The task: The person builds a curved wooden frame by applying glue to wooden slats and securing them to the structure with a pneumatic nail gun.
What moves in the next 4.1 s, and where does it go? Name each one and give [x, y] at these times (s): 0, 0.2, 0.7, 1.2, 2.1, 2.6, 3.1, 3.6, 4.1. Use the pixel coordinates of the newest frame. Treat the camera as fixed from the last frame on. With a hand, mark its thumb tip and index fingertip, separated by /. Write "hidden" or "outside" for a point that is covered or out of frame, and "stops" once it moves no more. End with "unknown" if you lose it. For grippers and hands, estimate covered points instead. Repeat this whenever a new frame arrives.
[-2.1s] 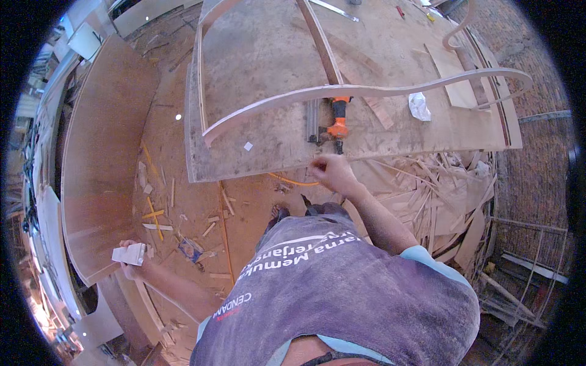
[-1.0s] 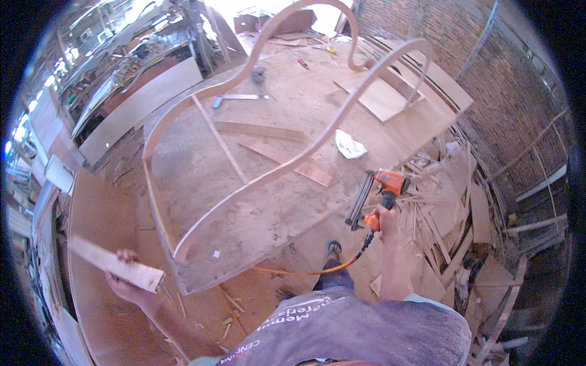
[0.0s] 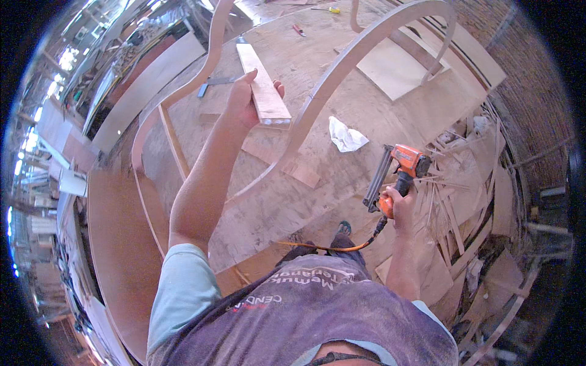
orange pneumatic nail gun: [401, 170] [406, 175] [400, 183] [378, 168] [368, 157] [364, 160] [362, 160] stops
short pale wooden slat: [262, 84] [267, 70] [276, 59] [276, 58] [272, 51] stops
left hand: [254, 70]/[269, 78] [257, 61]/[274, 67] [267, 52]/[284, 57] [271, 51]/[286, 56] [272, 47]/[279, 46] [268, 47]/[276, 47] stops
right hand: [391, 189]/[397, 181] [393, 193]/[400, 186] [389, 193]/[396, 190] [366, 173]/[370, 171] [357, 164]/[357, 171] [348, 167]/[348, 173] [347, 169]/[347, 177] [345, 166]/[345, 174] [345, 163]/[344, 178]

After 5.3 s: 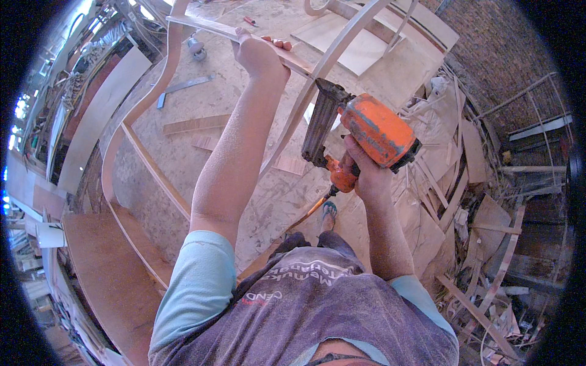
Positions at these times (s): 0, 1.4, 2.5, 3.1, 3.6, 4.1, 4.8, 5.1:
orange pneumatic nail gun: [366, 134] [369, 143] [387, 157] [384, 157] [384, 154] [386, 157] [390, 160] [380, 151]
left hand: [240, 35]/[247, 34] [240, 35]/[248, 35] [309, 75]/[298, 55] [305, 76]/[298, 50] [301, 74]/[302, 51] [292, 69]/[307, 59] [293, 66]/[307, 63] [268, 47]/[293, 52]
right hand: [347, 144]/[348, 147] [352, 148]/[350, 145] [375, 159]/[373, 155] [372, 159]/[369, 151] [368, 158]/[368, 150] [371, 160]/[370, 160] [377, 160]/[374, 168] [364, 156]/[361, 152]

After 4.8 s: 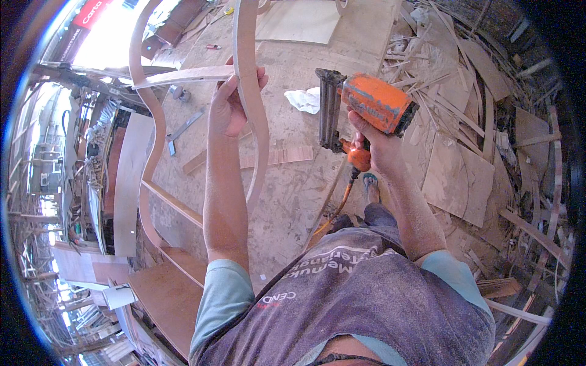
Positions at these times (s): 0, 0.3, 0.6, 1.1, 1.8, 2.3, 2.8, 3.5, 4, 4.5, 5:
orange pneumatic nail gun: [367, 109] [354, 105] [318, 96] [311, 95] [315, 94] [330, 97] [339, 97] [347, 99] [348, 101] [353, 101] [357, 102]
left hand: [231, 75]/[248, 64] [202, 74]/[233, 62] [170, 77]/[197, 67] [174, 77]/[196, 68] [175, 77]/[197, 68] [188, 78]/[215, 67] [231, 76]/[246, 62] [229, 72]/[244, 57] [220, 71]/[249, 65] [221, 77]/[241, 65] [227, 77]/[244, 65]
right hand: [352, 116]/[356, 125] [339, 118]/[338, 115] [307, 107]/[306, 105] [302, 101]/[308, 108] [304, 102]/[302, 102] [320, 100]/[318, 101] [332, 102]/[328, 102] [338, 102]/[333, 102] [339, 104]/[336, 102] [343, 103]/[341, 102] [346, 102]/[349, 102]

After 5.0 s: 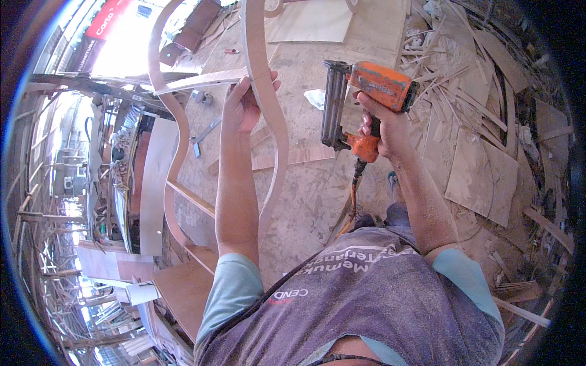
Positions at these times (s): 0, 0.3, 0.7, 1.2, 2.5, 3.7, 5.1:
orange pneumatic nail gun: [372, 96] [374, 96] [377, 95] [376, 96] [377, 98] [375, 98] [329, 93]
left hand: [243, 78]/[260, 66] [242, 79]/[259, 68] [244, 78]/[260, 69] [240, 76]/[264, 69] [245, 80]/[262, 68] [246, 79]/[263, 66] [188, 87]/[215, 75]
right hand: [361, 97]/[364, 96] [363, 97]/[368, 100] [365, 97]/[365, 99] [365, 96]/[369, 101] [367, 99]/[367, 99] [364, 99]/[363, 99] [319, 100]/[317, 102]

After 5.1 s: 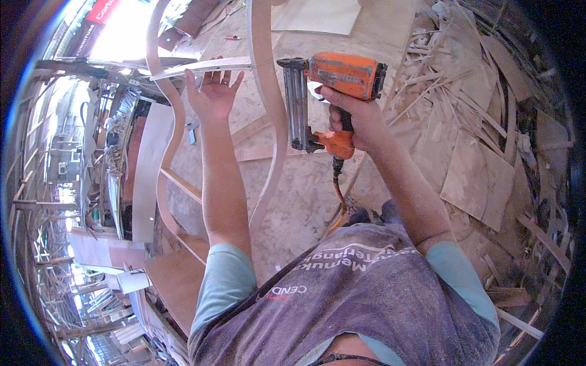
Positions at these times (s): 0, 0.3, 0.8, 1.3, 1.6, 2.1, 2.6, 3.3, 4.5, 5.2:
orange pneumatic nail gun: [334, 86] [328, 87] [329, 87] [328, 86] [329, 88] [327, 89] [418, 124] [372, 194] [351, 274] [303, 304]
short pale wooden slat: [201, 66] [201, 67] [203, 66] [203, 66] [204, 66] [203, 67] [186, 59] stops
left hand: [186, 72]/[215, 61] [191, 70]/[215, 61] [192, 71]/[212, 62] [193, 70]/[213, 60] [193, 71]/[211, 62] [193, 71]/[210, 62] [192, 100]/[216, 92] [302, 335]/[304, 335] [276, 334]/[280, 335] [220, 298]/[222, 297]
right hand: [324, 93]/[321, 94] [319, 91]/[323, 98] [321, 92]/[325, 98] [320, 93]/[324, 100] [322, 95]/[322, 97] [318, 97]/[323, 101] [407, 122]/[411, 120] [376, 209]/[371, 193] [352, 283]/[358, 282] [297, 306]/[302, 306]

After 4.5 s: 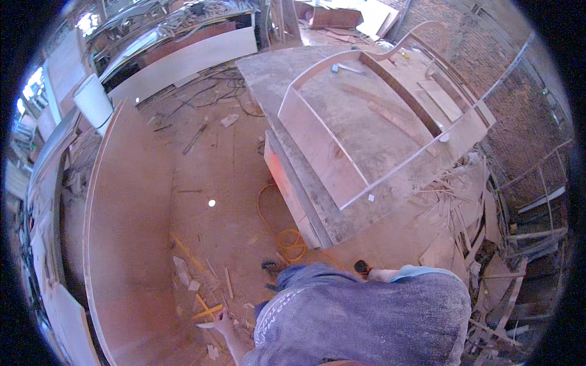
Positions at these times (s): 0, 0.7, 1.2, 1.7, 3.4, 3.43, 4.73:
orange pneumatic nail gun: [363, 267] [283, 277] [269, 213] [234, 179] [203, 101] [204, 102] [330, 56]
left hand: [223, 308]/[225, 311] [181, 213]/[181, 214] [181, 167]/[181, 171] [180, 122]/[178, 125] [283, 41]/[283, 43] [286, 41]/[285, 43] [405, 36]/[405, 42]
right hand: [361, 277]/[363, 280] [280, 282]/[282, 286] [267, 229]/[269, 235] [237, 187]/[239, 193] [204, 107]/[199, 113] [204, 108]/[199, 114] [321, 70]/[326, 73]

